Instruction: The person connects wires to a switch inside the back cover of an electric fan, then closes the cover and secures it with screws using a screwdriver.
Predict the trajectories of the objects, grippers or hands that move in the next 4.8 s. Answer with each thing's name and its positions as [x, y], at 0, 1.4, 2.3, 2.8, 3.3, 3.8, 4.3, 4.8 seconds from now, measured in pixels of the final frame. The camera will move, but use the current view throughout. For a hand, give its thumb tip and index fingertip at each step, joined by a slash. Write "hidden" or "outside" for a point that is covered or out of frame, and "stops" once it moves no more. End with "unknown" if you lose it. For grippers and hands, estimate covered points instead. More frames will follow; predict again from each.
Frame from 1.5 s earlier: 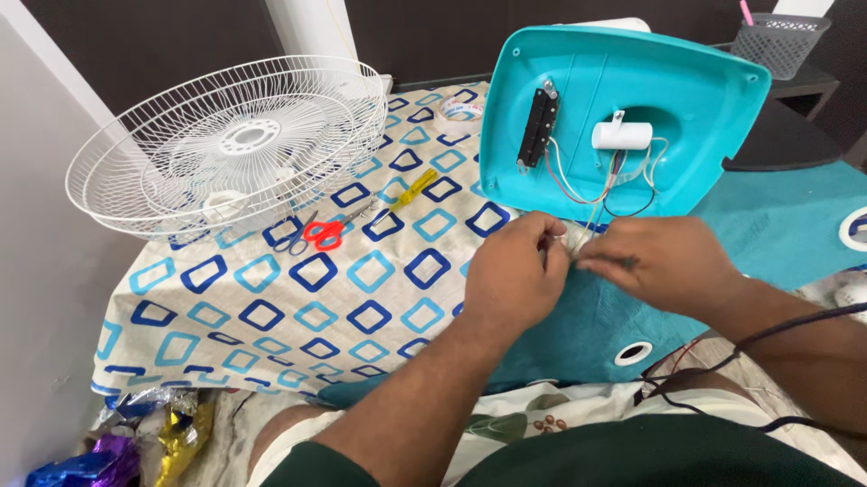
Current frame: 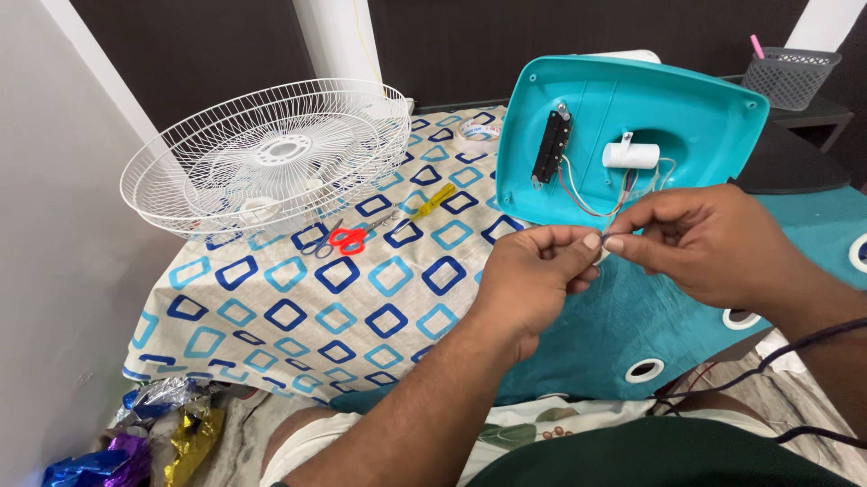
black wire: [614, 225] hidden hidden [606, 223] [617, 217] [600, 226] [624, 223] [591, 228]
left hand: [600, 239]/[604, 242] [601, 207]/[593, 209] [594, 209]/[587, 206] [592, 214]/[588, 217] [607, 209]/[603, 207] [602, 182]/[594, 184] [507, 124]/[479, 114] [493, 152]/[494, 167]
right hand: [611, 244]/[613, 237] [609, 174]/[619, 212] [632, 195]/[606, 212] [608, 219]/[611, 204] [639, 165]/[641, 210] [622, 169]/[598, 179] [626, 137]/[612, 145] [575, 158]/[584, 157]

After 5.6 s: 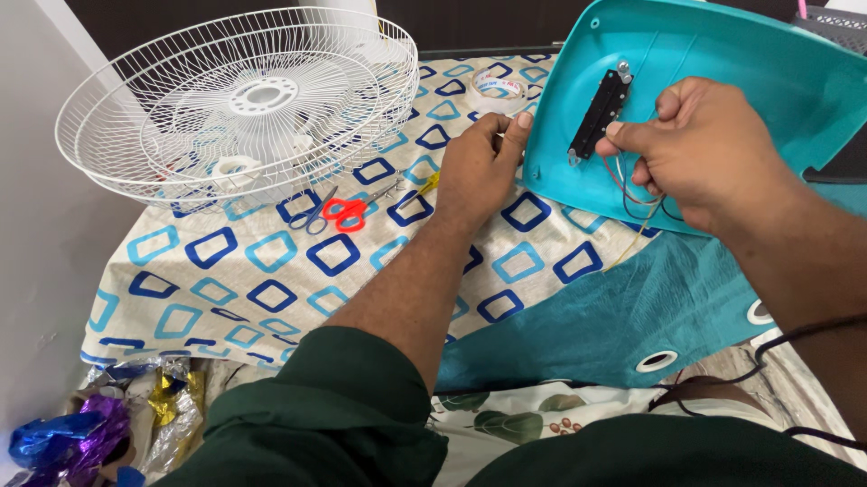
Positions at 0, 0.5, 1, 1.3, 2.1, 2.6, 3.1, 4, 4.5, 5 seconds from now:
black wire: [631, 215] [631, 218] [634, 215] [633, 214] [656, 215] [655, 213] [664, 213] [835, 240] stops
yellow wire: [639, 233] [639, 233] [639, 233] [639, 233] [639, 233] [639, 233] [639, 233] [639, 233] [639, 233] [673, 191]
left hand: [529, 113]/[519, 139] [528, 114]/[518, 139] [530, 114]/[518, 140] [530, 114]/[517, 140] [533, 114]/[519, 139] [532, 114]/[520, 141] [532, 114]/[520, 140] [529, 113]/[519, 137] [555, 139]/[519, 105] [665, 206]/[649, 156]
right hand: [621, 125]/[657, 109] [622, 126]/[657, 111] [613, 121]/[622, 107] [609, 126]/[610, 130] [616, 130]/[626, 138] [622, 124]/[641, 127] [620, 137]/[644, 126] [686, 136]/[709, 129] [647, 252]/[651, 264] [643, 235]/[640, 247]

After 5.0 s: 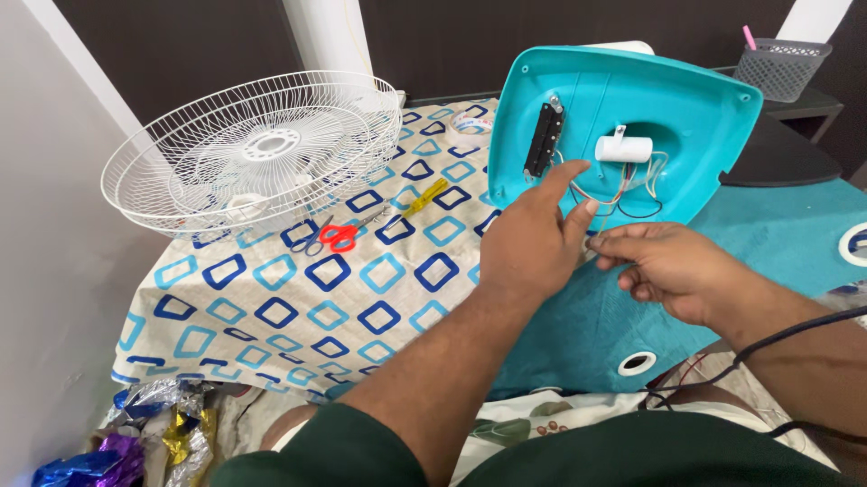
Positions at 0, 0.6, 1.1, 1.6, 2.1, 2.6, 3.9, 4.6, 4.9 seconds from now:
yellow wire: [612, 200] [616, 189] [614, 191] [617, 186] [609, 197] [606, 172] [599, 185] [592, 190] [570, 174]
left hand: [593, 209]/[579, 170] [599, 190]/[593, 188] [597, 199]/[585, 193] [604, 194]/[581, 187] [591, 172]/[583, 173] [603, 135]/[595, 140] [585, 149]/[583, 158] [496, 142]/[486, 143] [488, 155]/[486, 173]
right hand: [598, 242]/[599, 254] [618, 215]/[604, 216] [620, 212]/[610, 213] [614, 205]/[598, 198] [594, 213]/[579, 223] [638, 161]/[631, 151] [595, 164]/[592, 162] [585, 162]/[600, 164] [573, 161]/[590, 160]

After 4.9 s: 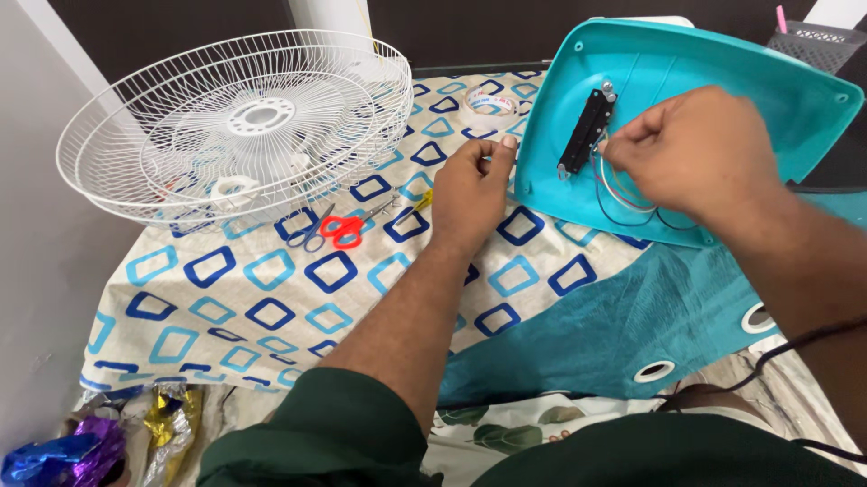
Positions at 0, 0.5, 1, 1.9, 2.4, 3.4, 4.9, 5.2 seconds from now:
right hand: [613, 152]/[630, 151] [609, 149]/[622, 152] [610, 144]/[626, 153] [607, 142]/[617, 130] [611, 142]/[619, 137] [605, 149]/[629, 122] [599, 137]/[614, 129] [600, 140]/[611, 121]

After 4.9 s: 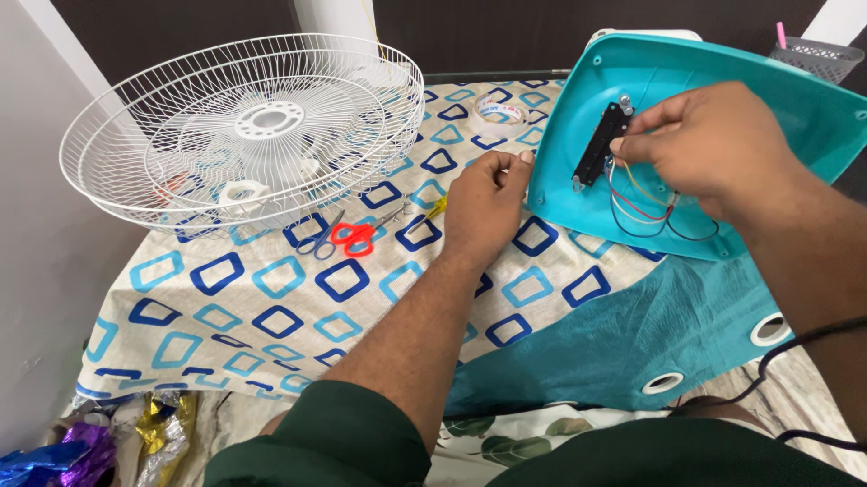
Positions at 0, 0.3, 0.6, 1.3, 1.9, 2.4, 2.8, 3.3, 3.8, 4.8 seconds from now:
yellow wire: [635, 185] [635, 185] [638, 187] [640, 187] [637, 167] [642, 200] [660, 203] [661, 193] [648, 176] [631, 191]
left hand: [528, 156]/[525, 173] [529, 157]/[524, 174] [529, 156]/[524, 175] [530, 157]/[525, 174] [586, 154]/[578, 157] [642, 190]/[628, 197] [659, 202]/[645, 208] [657, 192]/[640, 206] [642, 156]/[640, 156] [517, 162]/[501, 158]
right hand: [616, 150]/[631, 142] [617, 152]/[628, 134] [623, 155]/[641, 149] [621, 154]/[638, 145] [645, 177]/[663, 143] [649, 209]/[658, 166] [664, 208]/[671, 169] [664, 201]/[656, 188] [660, 179]/[654, 193] [630, 161]/[633, 175]

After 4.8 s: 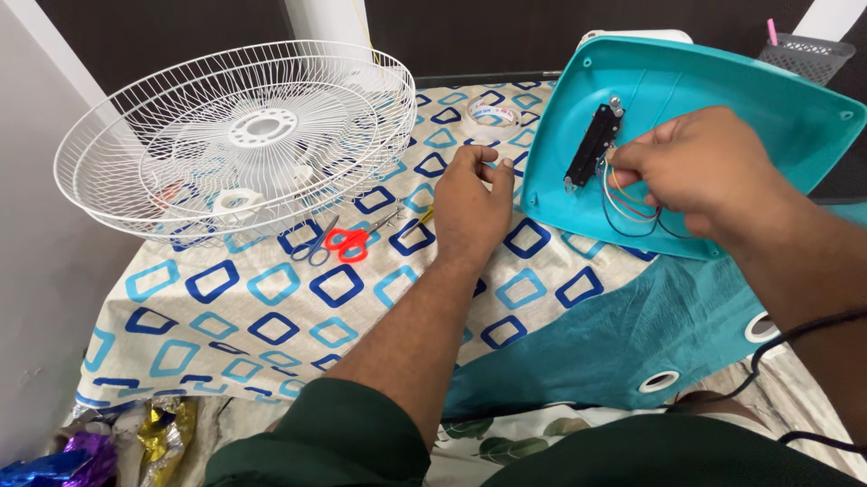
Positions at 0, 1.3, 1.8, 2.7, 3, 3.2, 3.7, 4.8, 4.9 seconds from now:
yellow wire: [620, 189] [627, 177] [621, 170] [622, 176] [622, 178] [622, 181] [621, 181] [621, 169] [620, 178]
left hand: [508, 162]/[492, 159] [512, 165]/[496, 158] [516, 167]/[500, 159] [515, 170]/[502, 162] [514, 172]/[501, 165] [514, 169]/[500, 162] [514, 170]/[500, 164] [576, 160]/[565, 167] [613, 162]/[596, 181]
right hand: [619, 160]/[622, 174] [607, 144]/[611, 140] [608, 142]/[607, 146] [602, 150]/[611, 144] [605, 153]/[623, 138] [607, 154]/[624, 137] [605, 154]/[617, 141] [629, 178]/[641, 143] [632, 188]/[647, 150]

